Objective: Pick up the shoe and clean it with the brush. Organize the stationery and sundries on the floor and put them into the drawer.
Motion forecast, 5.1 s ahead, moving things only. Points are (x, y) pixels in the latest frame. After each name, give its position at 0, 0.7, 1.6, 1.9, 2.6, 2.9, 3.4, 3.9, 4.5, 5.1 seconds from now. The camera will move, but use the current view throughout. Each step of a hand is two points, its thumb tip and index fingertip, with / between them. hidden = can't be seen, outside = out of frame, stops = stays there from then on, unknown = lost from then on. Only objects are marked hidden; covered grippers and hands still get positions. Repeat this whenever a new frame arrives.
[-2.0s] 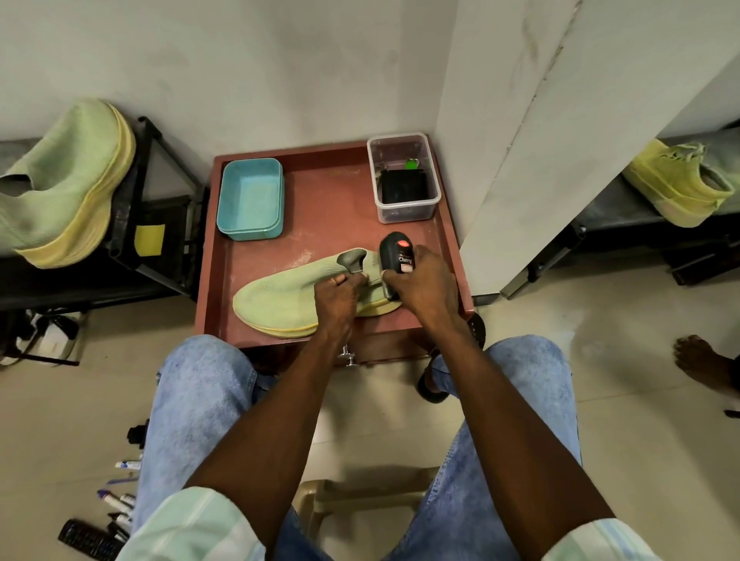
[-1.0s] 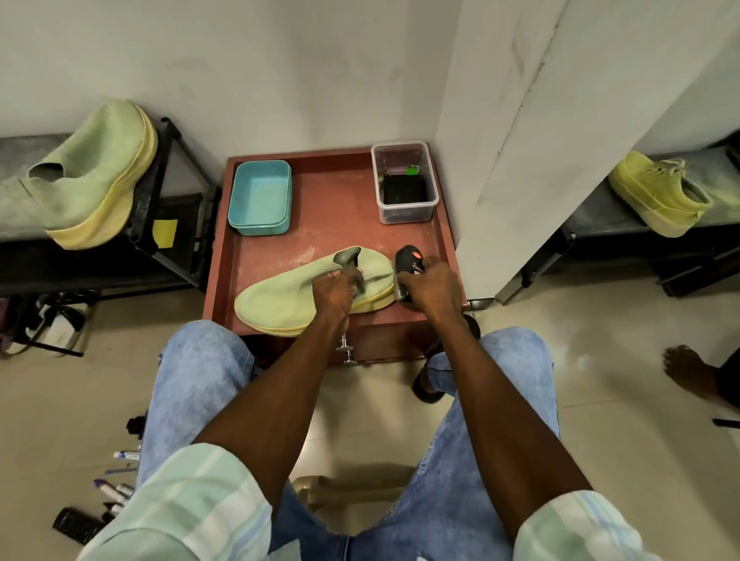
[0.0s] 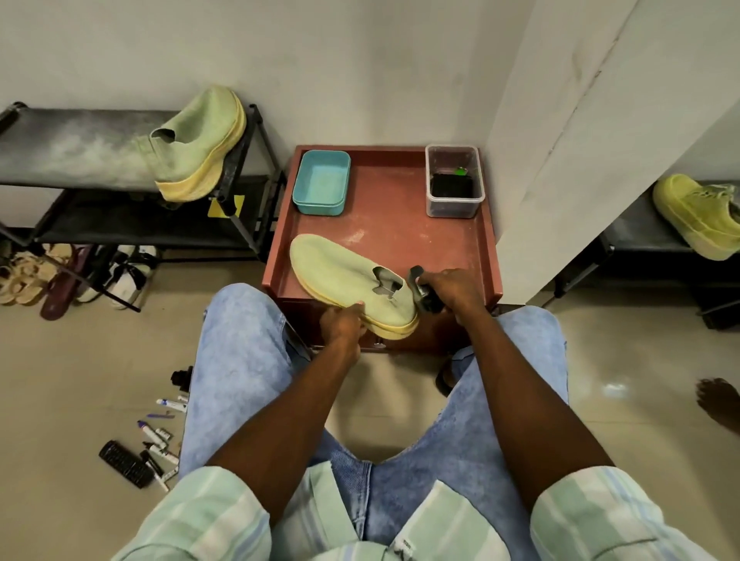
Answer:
light green slip-on shoe with yellow sole: (350, 283) (361, 264) (268, 177) (106, 108) (144, 131) (139, 143) stops
black shoe brush with red label: (424, 289) (416, 270) (357, 218) (289, 183) (276, 191) (290, 211) (336, 205) (311, 172) (310, 180) (311, 182)
left hand: (364, 305)/(356, 309) (410, 322)/(344, 290) (265, 235)/(230, 216) (124, 165)/(81, 150) (144, 169)/(110, 150) (82, 144)/(49, 152) (276, 200)/(276, 196) (276, 187)/(277, 183) (283, 191)/(286, 193) (325, 249)/(327, 243)
right hand: (418, 282)/(425, 290) (415, 265)/(422, 272) (347, 222)/(357, 218) (276, 184)/(289, 180) (266, 193)/(277, 187) (278, 214)/(291, 207) (324, 198)/(346, 203) (299, 170)/(319, 165) (305, 182)/(314, 171) (368, 253)/(364, 250)

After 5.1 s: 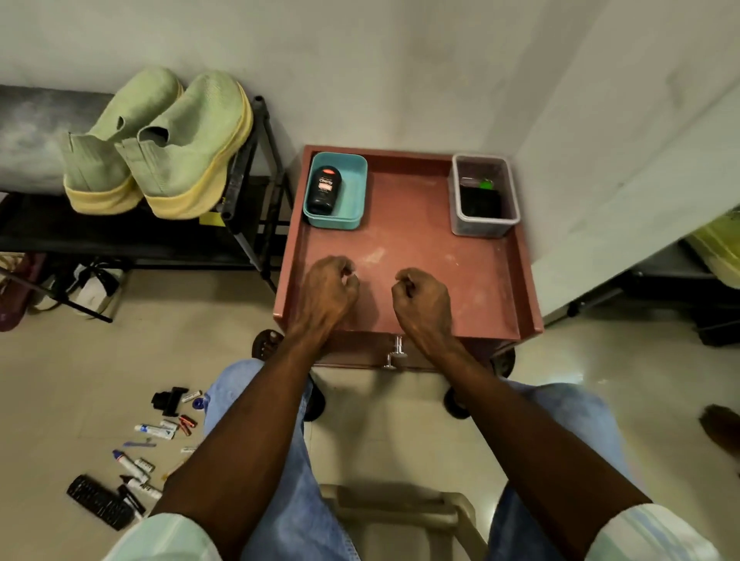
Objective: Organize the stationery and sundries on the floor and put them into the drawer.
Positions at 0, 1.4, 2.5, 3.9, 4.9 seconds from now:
reddish-brown drawer with metal knob: (397, 342) (402, 373) (404, 398) (402, 430) (402, 430)
left hand: (350, 278)/(352, 271) (363, 394)/(360, 373) (367, 464)/(358, 447) (115, 396)/(114, 392) (117, 494)/(104, 517)
right hand: (401, 286)/(396, 281) (401, 437)/(397, 425) (446, 468)/(444, 441) (197, 365)/(192, 375) (189, 396)/(184, 372)

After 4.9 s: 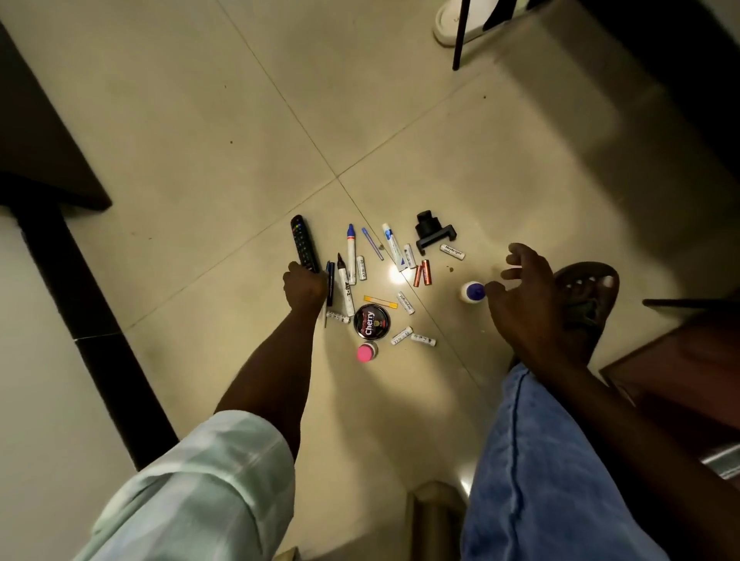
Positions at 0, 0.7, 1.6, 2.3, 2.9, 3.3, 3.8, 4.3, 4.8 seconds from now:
black remote control: (305, 248) (407, 270) hidden outside outside outside stops
white glue bottle with blue cap and orange label: (472, 293) (476, 286) hidden outside outside outside outside outside outside
left hand: (328, 271)/(305, 274) (434, 295)/(424, 284) unknown
right hand: (493, 287)/(514, 248) (478, 299)/(478, 279) unknown

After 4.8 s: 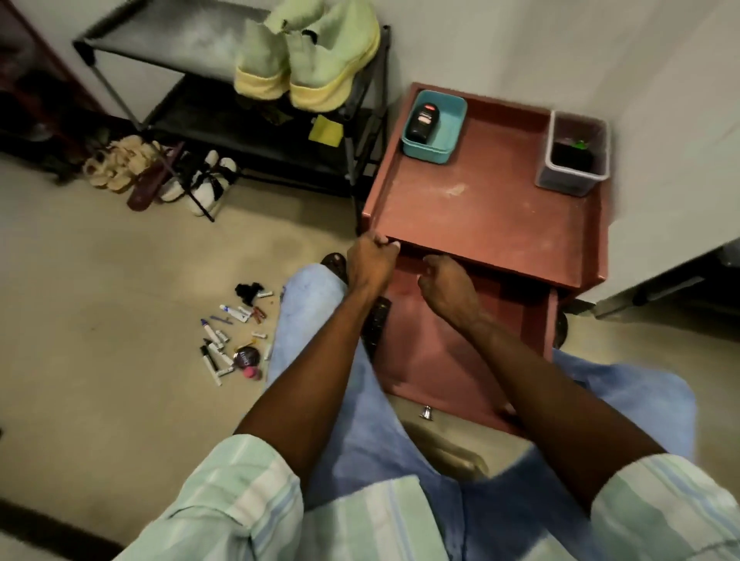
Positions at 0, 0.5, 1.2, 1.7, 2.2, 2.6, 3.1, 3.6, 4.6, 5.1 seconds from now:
white marker with blue cap: (212, 333) (212, 333) (212, 333) (208, 325) (256, 298) (262, 292) (264, 297) (265, 298) (281, 258) (386, 249)
white marker with black cap: (217, 352) (217, 352) (217, 352) (217, 352) (217, 352) (213, 349) (198, 368) (210, 363) (208, 305) (326, 201)
black pen: hidden hidden hidden hidden (178, 276) (178, 276) (178, 276) (178, 276) (204, 276) (335, 191)
thin white pen with blue cap: (210, 365) (210, 365) (210, 365) (210, 365) (210, 365) (210, 365) (210, 365) (217, 371) (284, 297) (345, 229)
left hand: (387, 239)/(385, 242) (215, 292)/(221, 299) (221, 342)/(223, 347) (209, 324)/(203, 335) (251, 298)/(250, 300) (227, 343)/(221, 353) (209, 361)/(207, 368) (211, 358)/(205, 368) (228, 300)/(228, 303) (350, 214)/(358, 208)
right hand: (417, 275)/(418, 258) (277, 239)/(274, 233) (255, 277)/(253, 271) (246, 294)/(243, 291) (249, 290)/(247, 293) (253, 285)/(251, 289) (254, 289)/(254, 295) (255, 290)/(255, 296) (277, 245)/(278, 253) (382, 234)/(375, 241)

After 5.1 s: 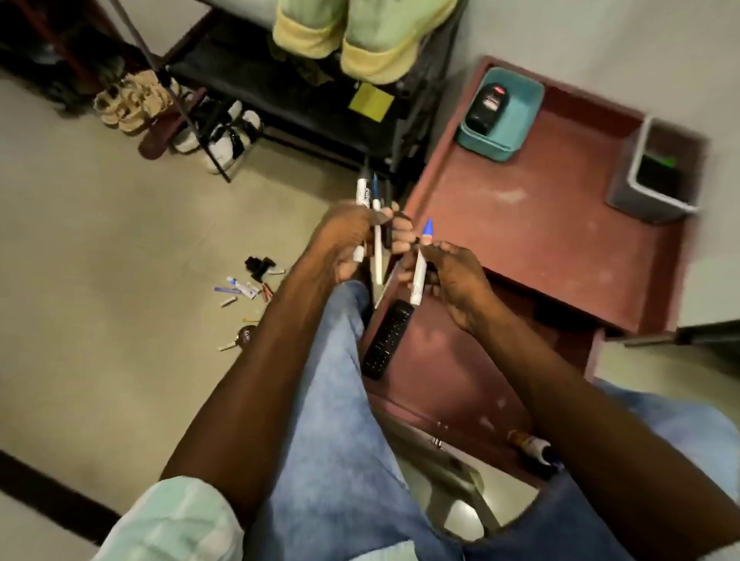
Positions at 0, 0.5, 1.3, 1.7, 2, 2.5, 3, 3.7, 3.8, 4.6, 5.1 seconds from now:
white marker with blue cap: (422, 263) (431, 359) (396, 357) stops
white marker with black cap: (362, 202) (393, 265) (385, 268) (421, 289) (437, 298) (436, 351) (401, 358) stops
black pen: (387, 214) (423, 284) (412, 279) (441, 324) (424, 302) (402, 274) (405, 272) (437, 320) (440, 318) (418, 375) (405, 366)
thin white pen with blue cap: (377, 231) (411, 296) (402, 293) (426, 323) (420, 339) (392, 283) (394, 283) (420, 323) (422, 324) (412, 292) (414, 305)
left hand: (387, 219)/(399, 214) (400, 278)/(412, 280) (406, 285)/(411, 282) (433, 313)/(437, 311) (437, 325)/(440, 325) (397, 277)/(402, 273) (403, 277)/(407, 274) (433, 319)/(435, 313) (435, 319)/(437, 315) (419, 288)/(426, 283) (425, 296)/(422, 295)
right hand: (421, 246)/(411, 252) (425, 350)/(429, 352) (406, 353)/(407, 356) (461, 288)/(459, 298) (432, 291)/(439, 308) (433, 337)/(442, 345) (399, 365)/(399, 367) (439, 306)/(438, 308) (437, 311)/(437, 309) (419, 368)/(422, 370) (426, 343)/(422, 344)

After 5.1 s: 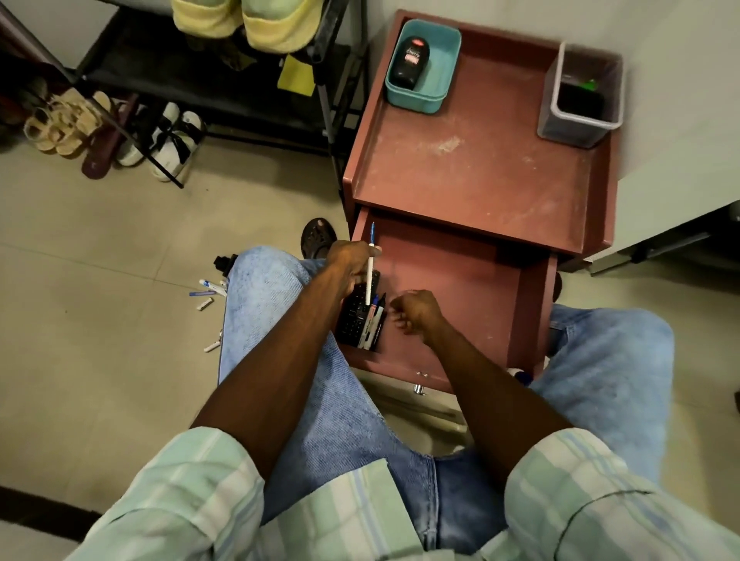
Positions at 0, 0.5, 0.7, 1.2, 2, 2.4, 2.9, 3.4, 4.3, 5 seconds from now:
thin white pen with blue cap: (370, 265) (385, 279) (402, 317) (384, 323) (382, 322) (382, 322) (382, 322) hidden hidden hidden
black plastic phone clamp: (224, 265) (224, 265) (224, 265) (224, 265) (224, 265) (224, 265) (224, 265) (224, 265) (235, 278) (242, 268)
left hand: (380, 254)/(378, 255) (399, 270)/(393, 273) (382, 250)/(375, 255) (371, 240)/(368, 244) (364, 222)/(366, 218) (224, 191)/(222, 183) (160, 270)/(163, 270) (218, 278)/(220, 282) (218, 276)/(224, 276) (242, 321)/(223, 325)
right hand: (392, 301)/(388, 302) (385, 293)/(383, 290) (399, 320)/(402, 323) (386, 331)/(387, 333) (404, 245)/(393, 252) (286, 168)/(274, 179) (232, 201)/(227, 211) (239, 225)/(234, 222) (232, 274)/(230, 250) (237, 269)/(239, 265)

